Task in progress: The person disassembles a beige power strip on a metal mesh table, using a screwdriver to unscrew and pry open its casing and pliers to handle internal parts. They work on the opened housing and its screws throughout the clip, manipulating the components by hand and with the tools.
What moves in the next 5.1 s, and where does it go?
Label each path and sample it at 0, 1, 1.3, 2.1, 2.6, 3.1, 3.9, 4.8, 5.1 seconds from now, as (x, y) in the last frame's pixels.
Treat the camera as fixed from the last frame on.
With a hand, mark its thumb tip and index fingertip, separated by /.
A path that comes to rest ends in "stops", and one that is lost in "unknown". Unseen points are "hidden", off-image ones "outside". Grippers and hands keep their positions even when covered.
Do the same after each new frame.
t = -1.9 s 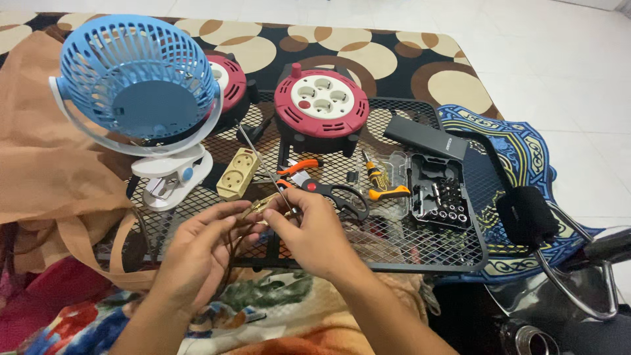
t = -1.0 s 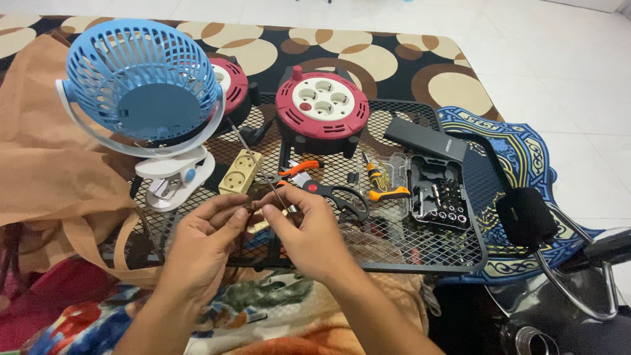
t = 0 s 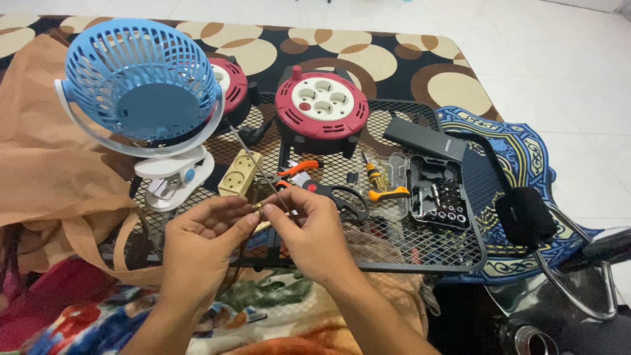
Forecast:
long thin screwdriver: (270, 184) (282, 190) (283, 192) (276, 199) (273, 204) (274, 209) (278, 226) (291, 222) (292, 216)
brass contact strip: (258, 207) (262, 207) (263, 207) (265, 208) (263, 211) (261, 214) (260, 218) stops
dark brown power cord: (241, 256) (239, 268) (239, 269) (241, 274) (235, 276) stops
left hand: (252, 218)/(248, 201) (250, 229)/(244, 206) (252, 229)/(245, 209) (252, 230)/(255, 215) (250, 233)/(251, 218) (250, 236)/(250, 221) (248, 241)/(250, 227) (245, 244)/(250, 233) (244, 247)/(249, 236)
right hand: (267, 210)/(266, 212) (269, 210)/(266, 210) (269, 210)/(267, 212) (262, 217)/(261, 220) (260, 226)/(258, 229) (259, 227)/(258, 228) (259, 234)/(261, 233) (257, 237)/(276, 221) (257, 237)/(280, 221)

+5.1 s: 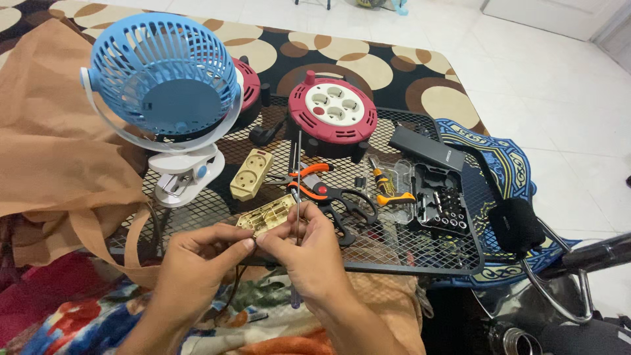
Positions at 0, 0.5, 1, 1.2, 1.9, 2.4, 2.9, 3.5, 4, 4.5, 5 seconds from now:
long thin screwdriver: (298, 217) (292, 223) (286, 217) (283, 217) (289, 222) (290, 219) (284, 217) (286, 221) (276, 215) (272, 213) (264, 215)
dark brown power cord: (237, 277) (239, 275) (240, 274) (239, 274) (244, 276) (247, 276) (248, 276) (244, 276) (244, 276) (248, 276) (250, 276)
left hand: (247, 246)/(252, 236) (244, 237)/(248, 226) (243, 234)/(246, 224) (243, 234)/(245, 223) (244, 237)/(247, 224) (243, 235)/(238, 229) (246, 235)/(242, 223) stops
right hand: (263, 237)/(285, 222) (258, 240)/(262, 226) (257, 234)/(258, 231) (255, 237)/(255, 232) (260, 232)/(261, 229) (258, 231)/(258, 226) (260, 232)/(259, 229) (260, 229)/(261, 228) (257, 230)/(257, 228) stops

